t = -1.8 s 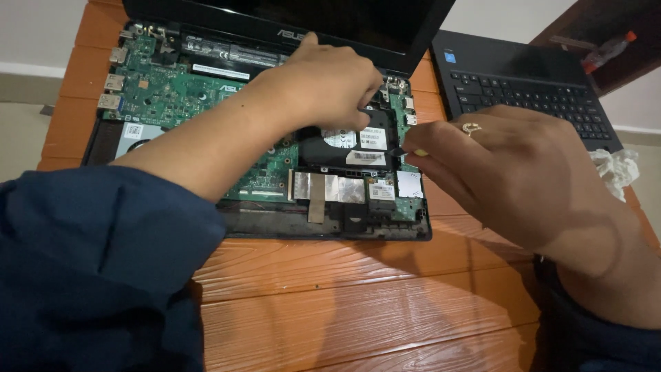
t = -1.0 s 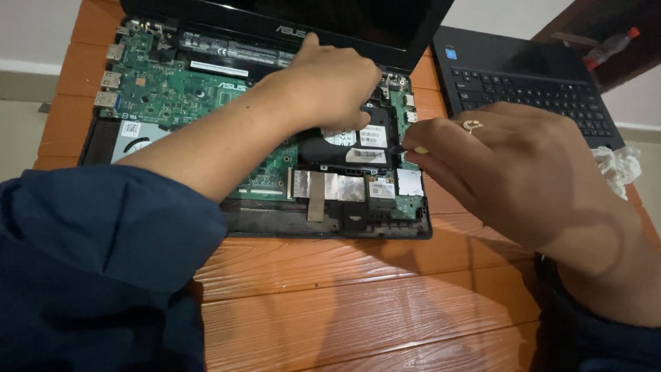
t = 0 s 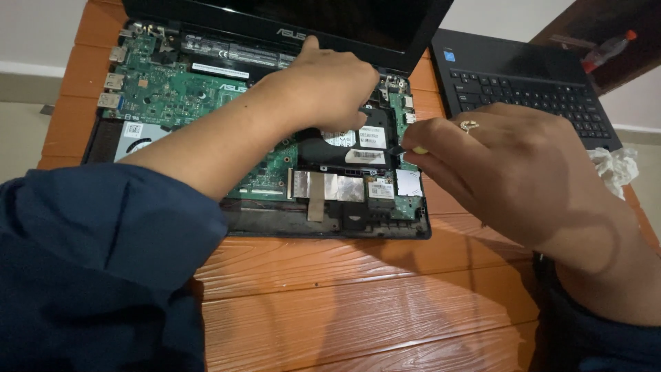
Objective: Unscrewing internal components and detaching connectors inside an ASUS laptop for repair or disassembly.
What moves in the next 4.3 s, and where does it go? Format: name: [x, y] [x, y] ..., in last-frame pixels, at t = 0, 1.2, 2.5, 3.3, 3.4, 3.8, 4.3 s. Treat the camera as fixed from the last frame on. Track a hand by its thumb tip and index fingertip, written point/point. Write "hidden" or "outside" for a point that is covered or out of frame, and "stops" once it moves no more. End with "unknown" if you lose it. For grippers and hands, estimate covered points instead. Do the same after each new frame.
left hand: [355, 118]/[342, 117] [359, 153]/[356, 116] [343, 144]/[341, 137] [340, 145]/[351, 135] [340, 143]/[349, 140] [330, 129]/[343, 143] [336, 133]/[343, 144]

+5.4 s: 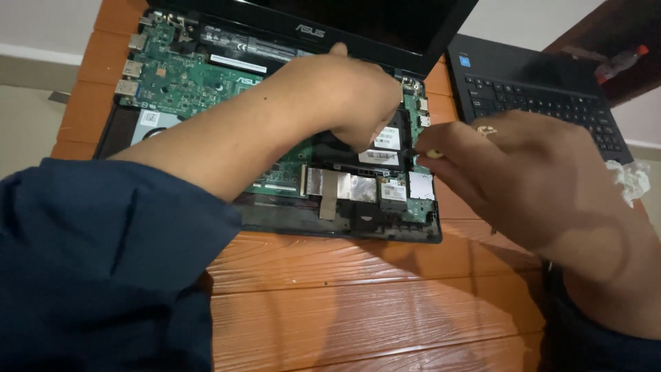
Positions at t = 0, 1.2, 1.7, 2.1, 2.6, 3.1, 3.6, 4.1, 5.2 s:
black screwdriver with yellow cap: [424, 154] [425, 151] [425, 150] [428, 152] [469, 116] [639, 75] [519, 163] [487, 157] [472, 159]
left hand: [355, 138]/[356, 143] [364, 154]/[354, 135] [356, 145]/[348, 135] [358, 140]/[347, 133] [381, 236]/[357, 219] [413, 213]/[406, 142] [413, 209]/[407, 144] [420, 198]/[419, 154] [417, 198]/[416, 148]
right hand: [432, 163]/[433, 145] [430, 160]/[430, 142] [431, 158]/[435, 144] [423, 158]/[432, 142] [482, 120]/[491, 100] [618, 73]/[654, 46] [534, 158]/[549, 139] [495, 161]/[528, 146] [486, 161]/[497, 160]

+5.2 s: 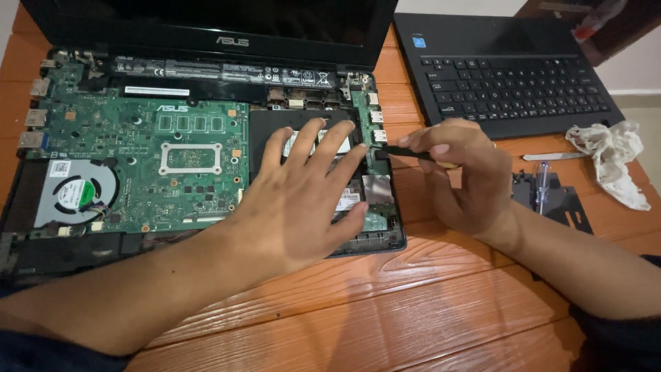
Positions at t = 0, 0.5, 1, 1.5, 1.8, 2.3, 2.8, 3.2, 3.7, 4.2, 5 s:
black screwdriver with yellow cap: [413, 153] [407, 107] [411, 102] [407, 109] [403, 104] [407, 104] [396, 98] [396, 102] [406, 105] [409, 112] [405, 103]
left hand: [366, 203]/[359, 148] [376, 133]/[387, 122] [384, 143]/[381, 133] [383, 146]/[381, 135] [385, 143]/[377, 133] [386, 139]/[388, 91] [412, 104]/[415, 96] [420, 108]/[382, 107] [411, 108]/[413, 102] [419, 120]/[394, 118] [403, 113]/[412, 100]
right hand: [433, 152]/[435, 152] [411, 112]/[415, 71] [404, 123]/[408, 71] [394, 129]/[400, 130] [397, 122]/[381, 118] [399, 124]/[390, 115] [391, 124]/[387, 124] [394, 127]/[391, 127] [399, 126]/[406, 143] [398, 127]/[416, 144] [393, 132]/[405, 138]

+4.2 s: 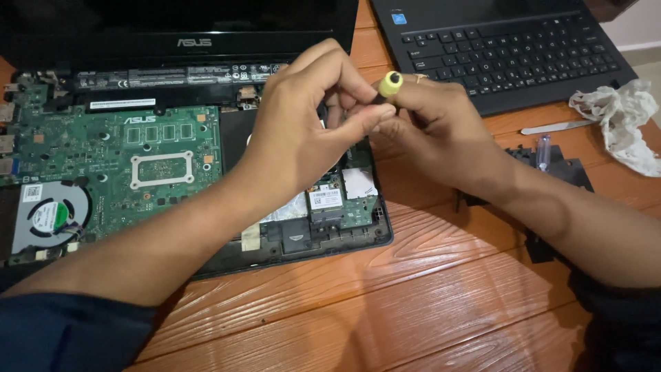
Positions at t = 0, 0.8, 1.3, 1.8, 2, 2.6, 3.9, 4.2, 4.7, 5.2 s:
black screwdriver with yellow cap: [381, 99] [377, 89] [382, 93] [385, 93] [385, 94] [376, 88] [389, 84] [384, 87] [383, 92] [385, 105]
left hand: [390, 107]/[361, 108] [372, 101]/[380, 86] [370, 105]/[383, 80] [372, 107]/[383, 88] [371, 107]/[384, 88] [370, 104]/[373, 96] [366, 104]/[384, 83] [366, 107]/[381, 85] [368, 115]/[374, 102] [385, 121]/[372, 114]
right hand: [372, 116]/[393, 133] [368, 122]/[382, 127] [368, 120]/[375, 116] [368, 122]/[376, 115] [369, 121]/[378, 117] [368, 115]/[372, 132] [371, 116]/[361, 108] [369, 120]/[363, 121] [370, 124]/[361, 96] [395, 113]/[388, 66]

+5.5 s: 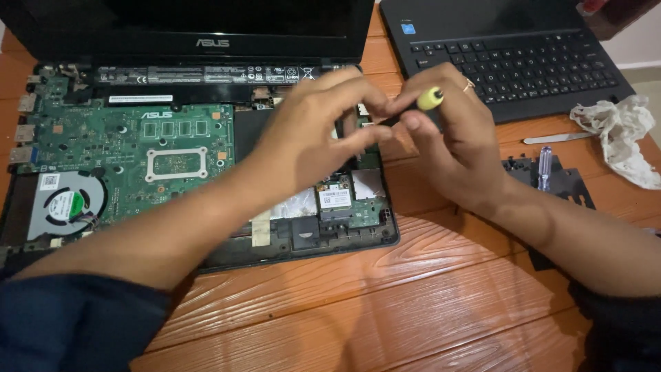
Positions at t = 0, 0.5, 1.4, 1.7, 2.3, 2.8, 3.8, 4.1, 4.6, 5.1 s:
black screwdriver with yellow cap: [405, 113] [392, 135] [385, 149] [380, 152] [362, 157] [351, 150] [358, 156] [364, 148] [366, 136] [366, 142]
left hand: [391, 133]/[385, 117] [338, 182]/[346, 162] [325, 189]/[339, 178] [342, 177]/[353, 169] [353, 183]/[350, 177] [356, 183]/[334, 171] [368, 191]/[329, 171] [363, 179]/[352, 167] [356, 168]/[360, 158] [364, 176]/[345, 167]
right hand: [411, 110]/[393, 105] [405, 130]/[396, 95] [406, 147]/[390, 110] [392, 151]/[367, 117] [367, 162]/[355, 133] [370, 125]/[335, 121] [380, 147]/[363, 138] [387, 128]/[364, 131] [386, 124]/[370, 97] [385, 131]/[389, 100]

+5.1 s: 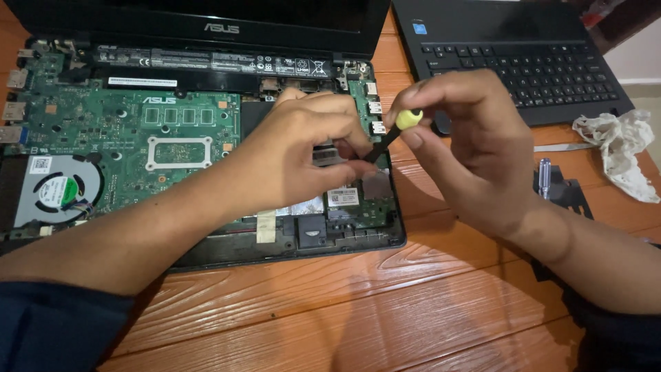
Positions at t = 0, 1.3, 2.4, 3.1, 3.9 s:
black screwdriver with yellow cap: [387, 141] [392, 118] [387, 139] [365, 204] [365, 208]
left hand: [378, 176]/[360, 166] [347, 129]/[358, 135] [345, 166]/[349, 165] [327, 196]/[326, 188] [330, 192]/[328, 188]
right hand: [408, 130]/[415, 99] [407, 100]/[423, 64] [399, 131]/[424, 100] [379, 255]/[383, 240] [390, 245]/[387, 240]

